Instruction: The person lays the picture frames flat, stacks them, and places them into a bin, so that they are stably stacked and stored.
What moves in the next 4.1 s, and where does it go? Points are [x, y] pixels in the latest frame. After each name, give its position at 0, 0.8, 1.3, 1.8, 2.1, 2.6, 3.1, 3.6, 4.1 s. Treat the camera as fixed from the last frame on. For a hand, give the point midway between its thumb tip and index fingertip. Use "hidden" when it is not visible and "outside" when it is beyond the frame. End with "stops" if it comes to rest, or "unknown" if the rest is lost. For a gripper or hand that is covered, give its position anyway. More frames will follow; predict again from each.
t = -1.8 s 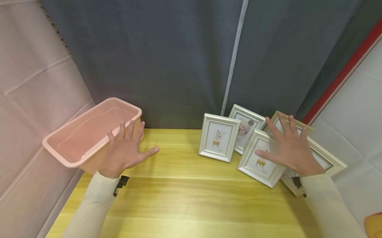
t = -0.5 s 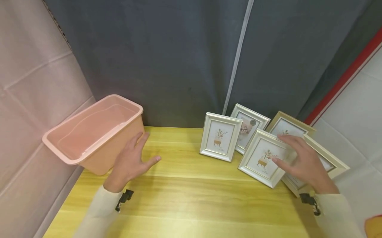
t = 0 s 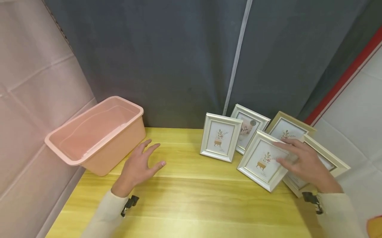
silver picture frame with deer print: [265, 161] [267, 163] [253, 167] [233, 170] [221, 179] [215, 180] [214, 173] [212, 171] [209, 174]
left hand: [160, 154] [165, 156] [175, 162] [191, 165] [197, 165] [196, 171] [192, 167] [190, 173] [184, 171]
right hand: [276, 154] [282, 158] [272, 160] [254, 163] [241, 168] [233, 169] [234, 166] [230, 166] [229, 168]

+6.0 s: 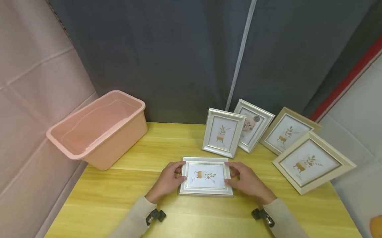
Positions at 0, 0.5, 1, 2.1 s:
right hand: [226, 173] [229, 155] [237, 136] [231, 126]

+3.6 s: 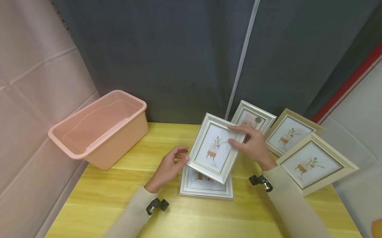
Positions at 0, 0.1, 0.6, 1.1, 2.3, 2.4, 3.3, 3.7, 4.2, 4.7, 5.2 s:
silver picture frame with deer print: [215, 147] [215, 150] [215, 161] [216, 160] [217, 160] [217, 160] [208, 172] stops
left hand: [188, 153] [189, 149] [200, 148] [198, 153] [196, 167] [195, 166] [185, 162] stops
right hand: [230, 134] [229, 137] [231, 147] [234, 147] [237, 153] [237, 155] [229, 171] [228, 173] [228, 174] [227, 171] [234, 165]

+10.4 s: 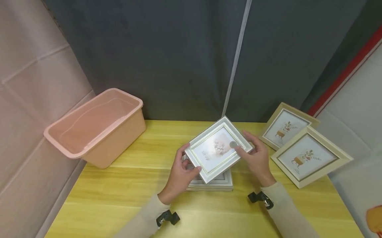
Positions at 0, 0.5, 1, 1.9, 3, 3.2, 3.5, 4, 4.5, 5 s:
silver picture frame with pink flower print: [217, 149] [210, 154] [207, 161] [205, 165] stops
left hand: [194, 156] [183, 150] [183, 152] [181, 157] [184, 160] stops
right hand: [240, 141] [234, 152] [231, 158] [228, 161] [240, 153] [244, 151] [254, 147] [285, 140] [310, 136] [326, 140]

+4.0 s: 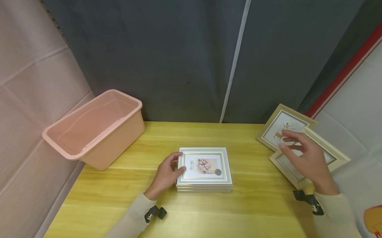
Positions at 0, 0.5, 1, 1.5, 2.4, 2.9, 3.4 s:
cream wooden picture frame with deer print: [306, 157] [306, 157] [305, 158] [303, 159] [297, 159] [290, 158] [265, 155]
left hand: [184, 162] [184, 161] [184, 162] [184, 162] [184, 162] [183, 160] [182, 152]
right hand: [283, 141] [308, 137] [324, 141] [317, 149] [317, 149] [314, 148] [289, 146]

